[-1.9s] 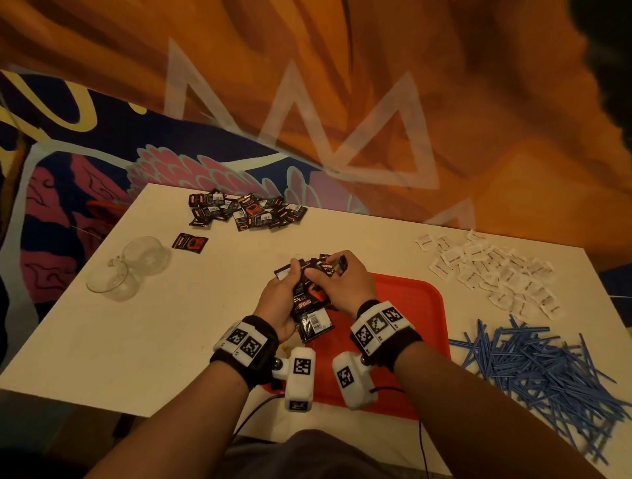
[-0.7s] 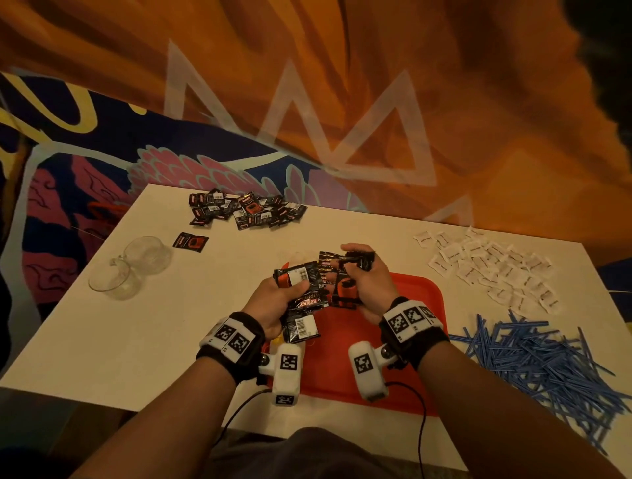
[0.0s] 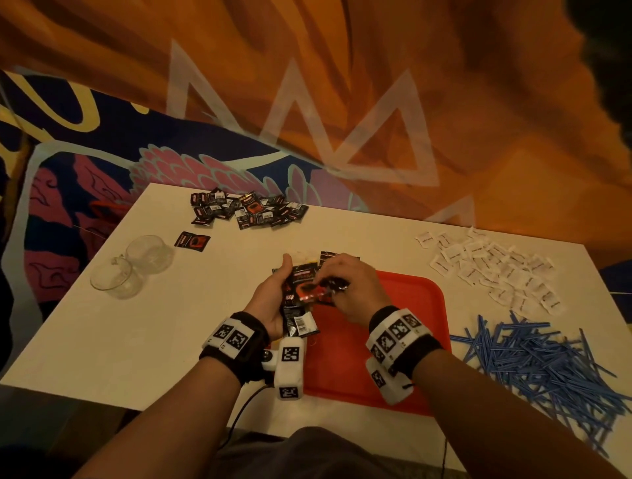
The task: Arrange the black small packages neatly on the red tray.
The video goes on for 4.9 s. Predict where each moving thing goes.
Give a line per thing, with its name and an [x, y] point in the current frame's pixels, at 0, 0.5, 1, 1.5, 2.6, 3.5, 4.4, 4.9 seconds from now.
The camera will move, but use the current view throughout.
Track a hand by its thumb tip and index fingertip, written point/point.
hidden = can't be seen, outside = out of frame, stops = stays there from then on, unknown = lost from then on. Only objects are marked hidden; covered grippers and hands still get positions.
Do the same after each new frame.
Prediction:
bunch of black coffee sachets: [307, 293] [312, 293] [314, 296] [314, 293] [304, 282] [299, 258] [310, 273] [319, 275]
left hand: [294, 257]/[317, 275] [318, 282]/[319, 278] [306, 264]/[313, 273] [317, 270]/[319, 272] [291, 249]/[297, 260] [298, 255]/[306, 251] [305, 264]/[313, 260] [310, 269]/[316, 264]
right hand: [328, 288]/[314, 281] [315, 285]/[325, 266] [316, 284]/[317, 276] [309, 288]/[317, 257] [331, 274]/[324, 251] [303, 272]/[297, 255] [310, 260]/[313, 257] [335, 252]/[338, 247]

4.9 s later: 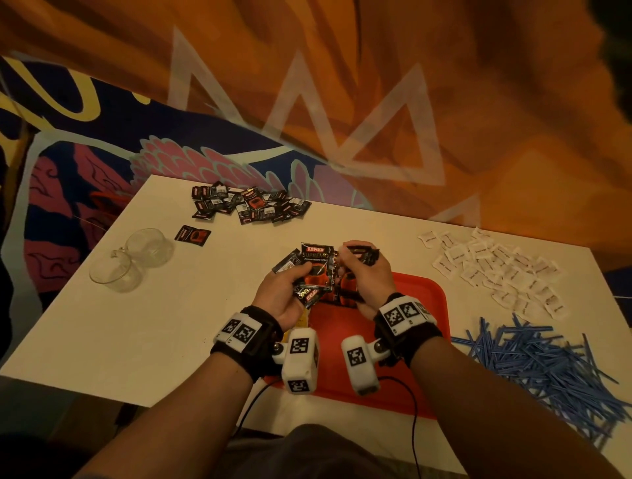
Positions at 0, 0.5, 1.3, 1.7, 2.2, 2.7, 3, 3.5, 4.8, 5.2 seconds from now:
bunch of black coffee sachets: [321, 275] [325, 284] [354, 291] [343, 290] [330, 284] [319, 289] [319, 290] [322, 274] [259, 310] [257, 310]
left hand: [311, 269]/[318, 263] [316, 271]/[325, 264] [341, 295]/[358, 285] [345, 283]/[357, 279] [343, 284]/[349, 271] [328, 266]/[343, 267] [342, 273]/[346, 272] [329, 273]/[332, 264] [274, 298]/[276, 302] [270, 300]/[273, 300]
right hand: [337, 251]/[341, 246] [332, 272]/[331, 251] [345, 267]/[348, 253] [333, 267]/[330, 247] [322, 320]/[312, 265] [302, 320]/[301, 260] [305, 323]/[304, 240] [332, 276]/[338, 270] [330, 302]/[335, 299] [329, 299]/[334, 300]

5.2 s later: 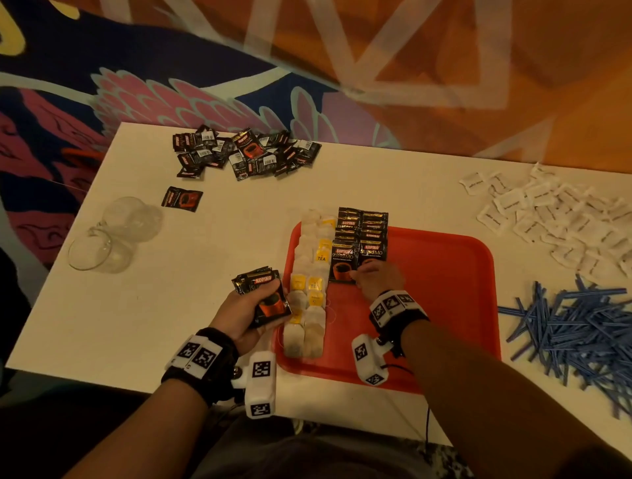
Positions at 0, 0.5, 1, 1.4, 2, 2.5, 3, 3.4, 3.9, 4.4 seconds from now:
bunch of black coffee sachets: [264, 296] [271, 297] [319, 274] [314, 257] [342, 283] [344, 283] [344, 280] [340, 277] [336, 260] [313, 250]
black coffee sachet: hidden hidden hidden [363, 303] [381, 266] [382, 263] [384, 263] [384, 262] [384, 262] hidden
left hand: [278, 284]/[281, 280] [286, 286]/[289, 284] [331, 258]/[331, 263] [339, 268]/[339, 251] [331, 296]/[346, 264] [335, 294]/[349, 261] [335, 293]/[350, 259] [334, 287]/[344, 255] [363, 266]/[355, 252] [339, 256]/[338, 252]
right hand: [349, 270]/[355, 270] [355, 270]/[359, 270] [327, 288]/[340, 280] [347, 297]/[354, 289] [377, 274]/[382, 271] [379, 273]/[384, 271] [384, 272]/[388, 267] [389, 272]/[392, 266] [347, 281]/[355, 272] [346, 288]/[352, 280]

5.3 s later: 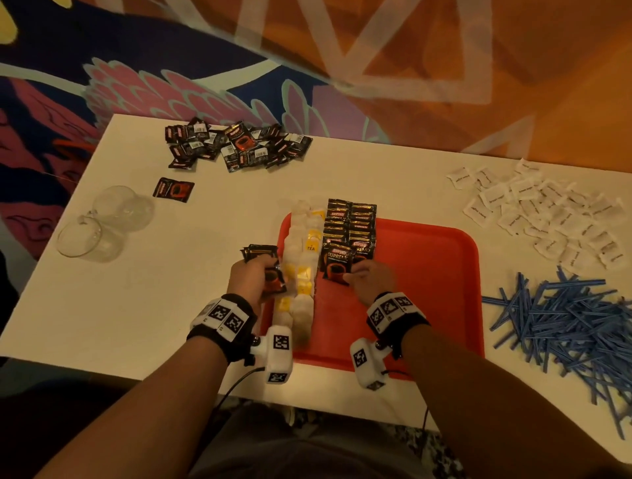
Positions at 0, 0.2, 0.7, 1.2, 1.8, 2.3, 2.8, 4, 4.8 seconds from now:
bunch of black coffee sachets: [266, 268] [259, 274] [259, 277] [289, 265] [307, 243] [322, 255] [325, 253] [320, 256] [281, 263]
black coffee sachet: hidden hidden hidden hidden [329, 271] [360, 268] [358, 262] [360, 255] [360, 255]
left hand: [275, 261]/[278, 262] [267, 266]/[270, 266] [269, 270]/[271, 269] [305, 261]/[302, 255] [332, 247]/[329, 239] [329, 259]/[331, 253] [331, 258]/[332, 251] [334, 253]/[334, 244] [298, 255]/[299, 261]
right hand: [345, 273]/[348, 269] [340, 270]/[345, 268] [341, 266]/[347, 264] [320, 271]/[328, 271] [336, 280]/[340, 272] [369, 274]/[374, 269] [365, 269]/[371, 269] [354, 264]/[359, 262] [342, 284]/[343, 280]

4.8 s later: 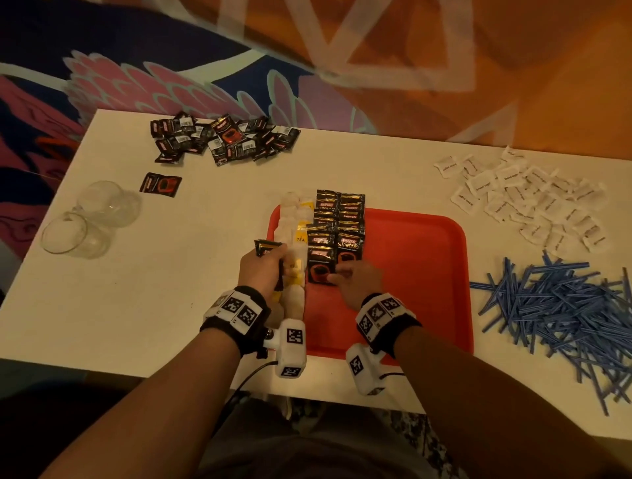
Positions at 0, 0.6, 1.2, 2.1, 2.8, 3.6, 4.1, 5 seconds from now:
bunch of black coffee sachets: [271, 254] [254, 270] [271, 267] [299, 248] [315, 260] [305, 249] hidden hidden
left hand: [287, 245]/[289, 251] [264, 261]/[270, 262] [282, 252]/[281, 253] [312, 243]/[317, 242] [315, 268]/[317, 242] [313, 242]/[317, 239] [310, 257]/[305, 252] [250, 268]/[250, 263]
right hand: [332, 273]/[333, 269] [327, 268]/[333, 267] [328, 262]/[337, 263] [349, 273]/[353, 269] [353, 267]/[361, 265] [321, 273]/[326, 271] [320, 289]/[324, 283] [325, 278]/[332, 280]

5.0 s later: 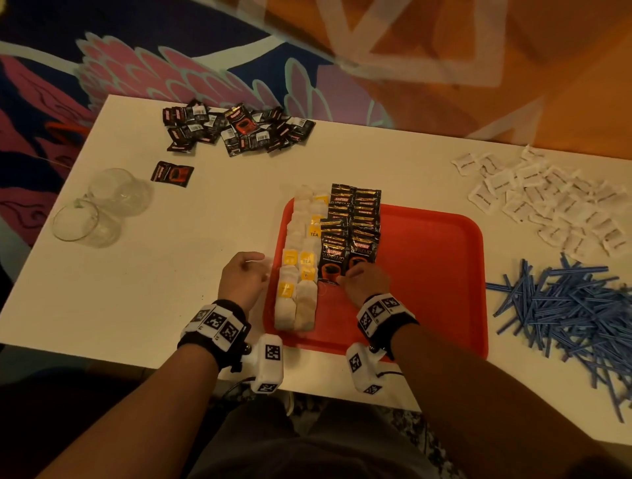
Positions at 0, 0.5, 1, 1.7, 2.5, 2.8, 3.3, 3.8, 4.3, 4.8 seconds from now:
black coffee sachet: [172, 174] [172, 174] [172, 174] [211, 248] hidden hidden hidden hidden hidden hidden
handful of black coffee sachets: hidden hidden [196, 125] [218, 208] [208, 259] [206, 264] [213, 275] [246, 279] [262, 276] [281, 275]
left hand: [263, 262]/[264, 257] [238, 205]/[235, 193] [182, 177]/[209, 127] [222, 247]/[223, 214] [202, 290]/[217, 266] [199, 285]/[211, 272] [198, 293]/[208, 278] [212, 266]/[207, 262] [243, 281]/[249, 259] [289, 255]/[310, 256]
right hand: [338, 274]/[345, 277] [336, 265]/[343, 268] [312, 264]/[315, 266] [241, 239]/[249, 237] [205, 268]/[209, 238] [200, 272]/[206, 251] [214, 273]/[214, 264] [246, 270]/[241, 261] [261, 269]/[261, 234] [268, 270]/[283, 231]

